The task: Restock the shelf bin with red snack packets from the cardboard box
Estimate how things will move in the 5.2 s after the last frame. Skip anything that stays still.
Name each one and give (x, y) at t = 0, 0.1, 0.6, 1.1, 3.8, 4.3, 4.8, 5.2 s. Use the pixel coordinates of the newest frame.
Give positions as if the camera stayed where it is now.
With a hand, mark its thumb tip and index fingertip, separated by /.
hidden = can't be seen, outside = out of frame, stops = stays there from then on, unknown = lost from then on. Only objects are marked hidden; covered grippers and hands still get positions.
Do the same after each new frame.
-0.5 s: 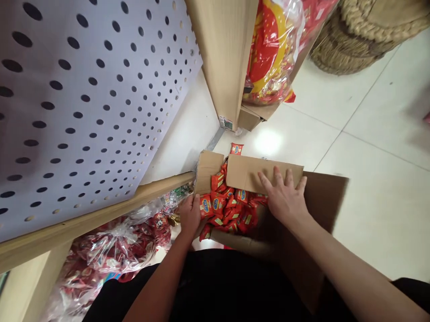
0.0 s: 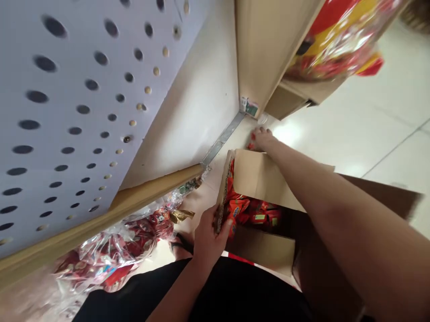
red snack packet: (251, 145) (253, 144) (257, 208) hidden hidden hidden hidden hidden
left hand: (227, 220)/(218, 205) (221, 219)/(216, 206) (209, 209)/(210, 202) (245, 252)/(248, 227) unknown

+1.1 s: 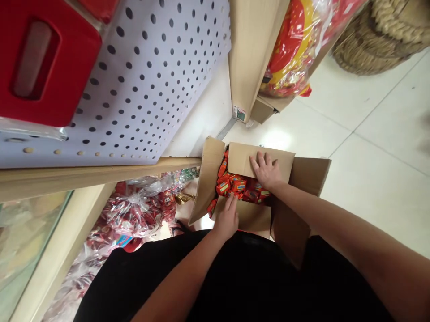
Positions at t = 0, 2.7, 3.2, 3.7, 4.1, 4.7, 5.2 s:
cardboard box of red snack packets: (252, 188) hidden hidden outside hidden hidden outside

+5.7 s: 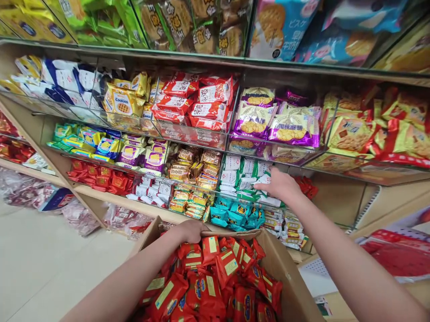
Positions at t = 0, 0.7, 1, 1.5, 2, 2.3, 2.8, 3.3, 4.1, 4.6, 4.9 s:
green and white snack packet: hidden hidden hidden hidden (267, 183) (266, 180) (250, 179) (241, 179) (246, 179) (248, 182) (248, 182)
right hand: (254, 185)/(268, 175) (235, 183)/(230, 178) (229, 183)/(228, 170) (229, 177)/(226, 176) (263, 176)/(260, 165) (262, 173)/(261, 167) (254, 182)/(257, 173) (244, 176)/(243, 170) (237, 184)/(233, 184) (259, 197)/(255, 182) (265, 193)/(260, 182)

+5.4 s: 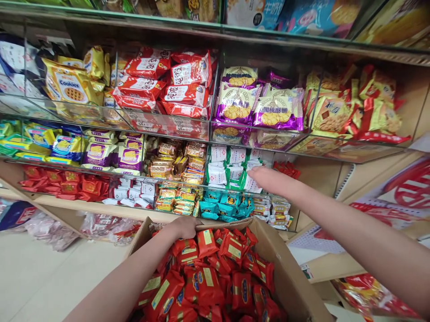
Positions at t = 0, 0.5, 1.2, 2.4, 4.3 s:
cardboard box of red snack packets: (210, 279) (211, 277) (209, 276) (219, 300) (289, 297)
left hand: (193, 235)/(204, 231) (193, 235)/(203, 231) (192, 234)/(202, 231) (201, 242)/(211, 236) (266, 238)/(274, 229)
right hand: (259, 181)/(252, 182) (234, 177)/(229, 172) (235, 168)/(232, 164) (291, 268)/(291, 245) outside/(424, 318)

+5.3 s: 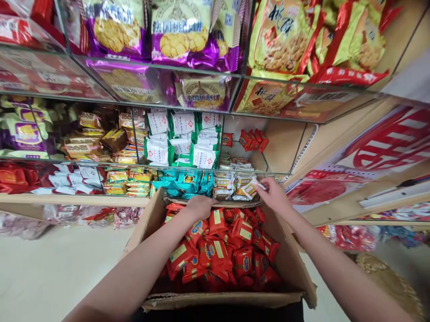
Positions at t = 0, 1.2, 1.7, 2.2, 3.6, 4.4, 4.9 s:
cardboard box of red snack packets: (220, 250) (228, 257) (229, 262) (223, 258) (219, 214) (224, 231) (224, 231)
small bunch of red snack packets: (253, 140) (253, 140) (253, 140) (253, 140) (253, 140) (247, 141) (243, 142)
left hand: (207, 210)/(217, 203) (216, 211)/(219, 205) (213, 205)/(221, 200) (204, 205)/(216, 201) (234, 213)/(252, 214) (252, 181)/(240, 175) (263, 182)/(242, 177)
right hand: (252, 186)/(252, 183) (278, 230)/(284, 212) unknown

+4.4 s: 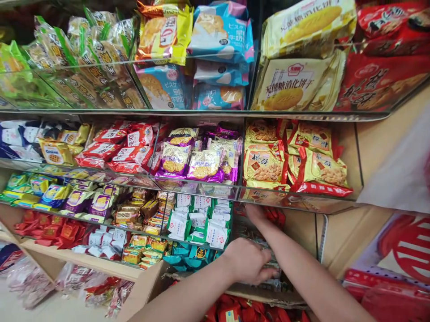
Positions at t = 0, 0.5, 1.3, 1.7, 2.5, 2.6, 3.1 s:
small bunch of red snack packets: (270, 214) (266, 214) (260, 217) (266, 233) (268, 215) stops
left hand: (277, 275)/(263, 262) (289, 281)/(265, 265) (283, 264)/(268, 257) (263, 246)/(269, 233) (277, 240)/(264, 235) (274, 237)/(260, 227) (273, 243)/(261, 232)

